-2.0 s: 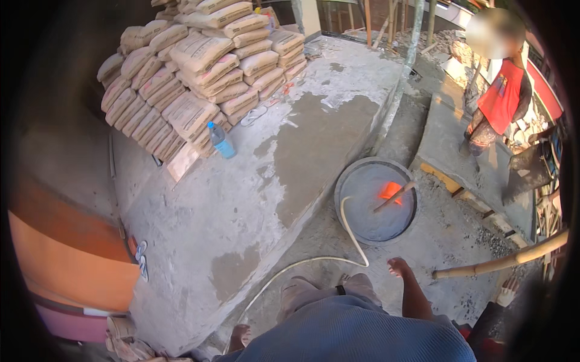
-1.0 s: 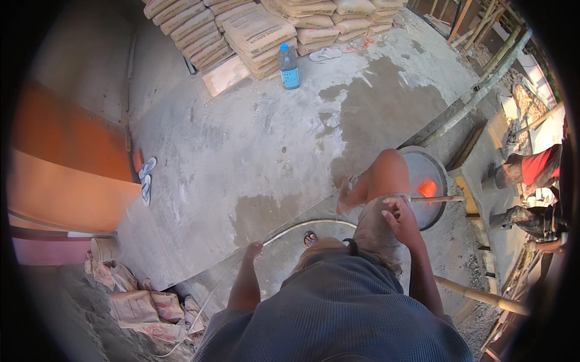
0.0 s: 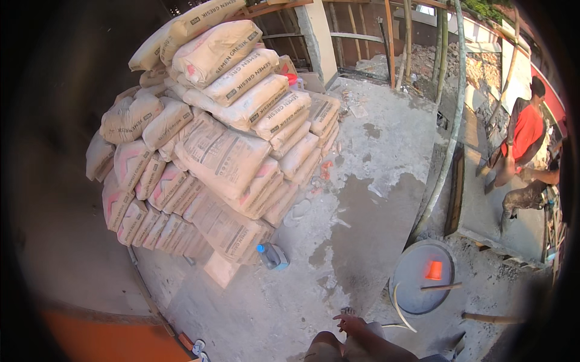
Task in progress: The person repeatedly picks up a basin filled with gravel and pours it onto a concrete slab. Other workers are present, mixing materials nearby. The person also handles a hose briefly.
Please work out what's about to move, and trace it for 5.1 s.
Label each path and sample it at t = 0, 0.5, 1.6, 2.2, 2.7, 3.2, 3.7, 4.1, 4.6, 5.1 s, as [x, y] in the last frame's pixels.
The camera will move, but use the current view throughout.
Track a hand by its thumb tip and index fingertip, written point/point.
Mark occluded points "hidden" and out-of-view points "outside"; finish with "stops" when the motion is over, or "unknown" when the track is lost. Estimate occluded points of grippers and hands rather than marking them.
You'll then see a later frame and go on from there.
left hand: [301, 352]/[298, 348] [313, 247]/[315, 239] [316, 164]/[321, 164] [326, 130]/[327, 133] [339, 124]/[339, 129] [342, 116]/[341, 118] [350, 98]/[350, 103] [346, 97]/[344, 102] [372, 56]/[371, 58] [400, 69]/[398, 71]
right hand: [339, 326]/[334, 321] [410, 251]/[406, 253] [375, 214]/[375, 215] [380, 117]/[379, 118] [419, 148]/[418, 151] [434, 148]/[432, 152] [429, 89]/[429, 93] [421, 103]/[420, 107] [408, 113]/[408, 118] [432, 117]/[430, 121]

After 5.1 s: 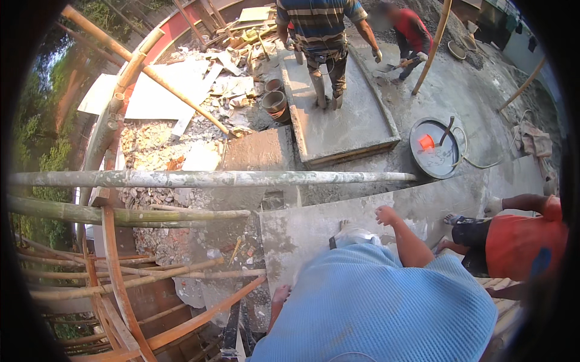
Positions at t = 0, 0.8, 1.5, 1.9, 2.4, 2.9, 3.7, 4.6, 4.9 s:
left hand: [289, 286]/[291, 288] [254, 166]/[254, 164] [252, 170]/[251, 173] [303, 178]/[300, 180] [320, 229]/[318, 231] [324, 215]/[323, 216] [375, 254]/[373, 258] [379, 245]/[375, 244] [375, 238]/[371, 238]
right hand: [376, 213]/[374, 214] [368, 225]/[367, 226] [373, 198]/[372, 201] [411, 228]/[408, 229] [424, 206]/[424, 208] [436, 207]/[436, 210] [453, 201]/[453, 203] [463, 224]/[448, 223] [457, 220]/[446, 213]

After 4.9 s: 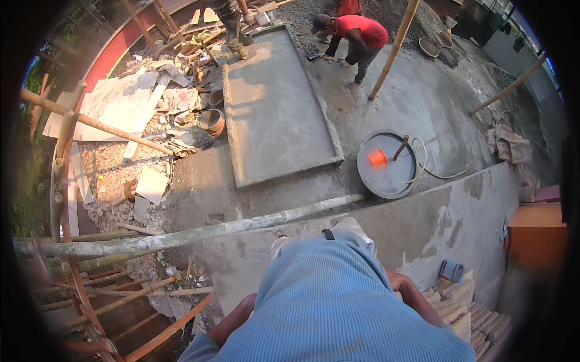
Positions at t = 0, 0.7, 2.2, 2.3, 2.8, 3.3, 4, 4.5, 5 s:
left hand: [271, 302]/[275, 295] [261, 301]/[265, 298] [287, 300]/[289, 301] [283, 294]/[289, 298] [254, 310]/[252, 311] [280, 283]/[280, 283] [257, 282]/[259, 282] [299, 263]/[298, 264] [277, 290]/[276, 294]
right hand: [371, 286]/[365, 272] [371, 284]/[364, 282] [402, 255]/[399, 256] [399, 252]/[398, 252] [382, 259]/[381, 262] [375, 312]/[374, 312] [385, 285]/[382, 287] [395, 258]/[393, 259] [388, 247]/[385, 248]

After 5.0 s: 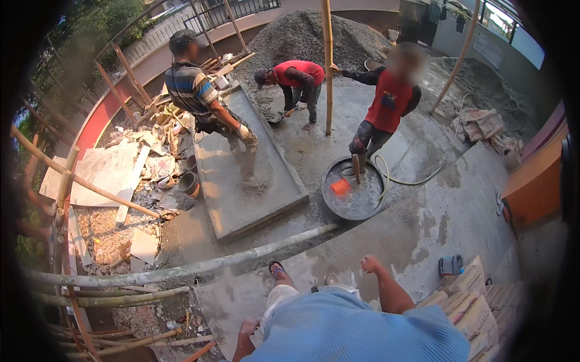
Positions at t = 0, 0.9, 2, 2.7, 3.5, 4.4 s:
left hand: [259, 321]/[260, 325] [225, 257]/[228, 261] [237, 272]/[236, 276] [252, 259]/[245, 267] [269, 272]/[262, 279] [302, 156]/[266, 156]
right hand: [363, 261]/[361, 264] [344, 269]/[341, 269] [345, 267]/[344, 269] [340, 247]/[343, 256] [330, 256]/[337, 259] [345, 216]/[346, 219]

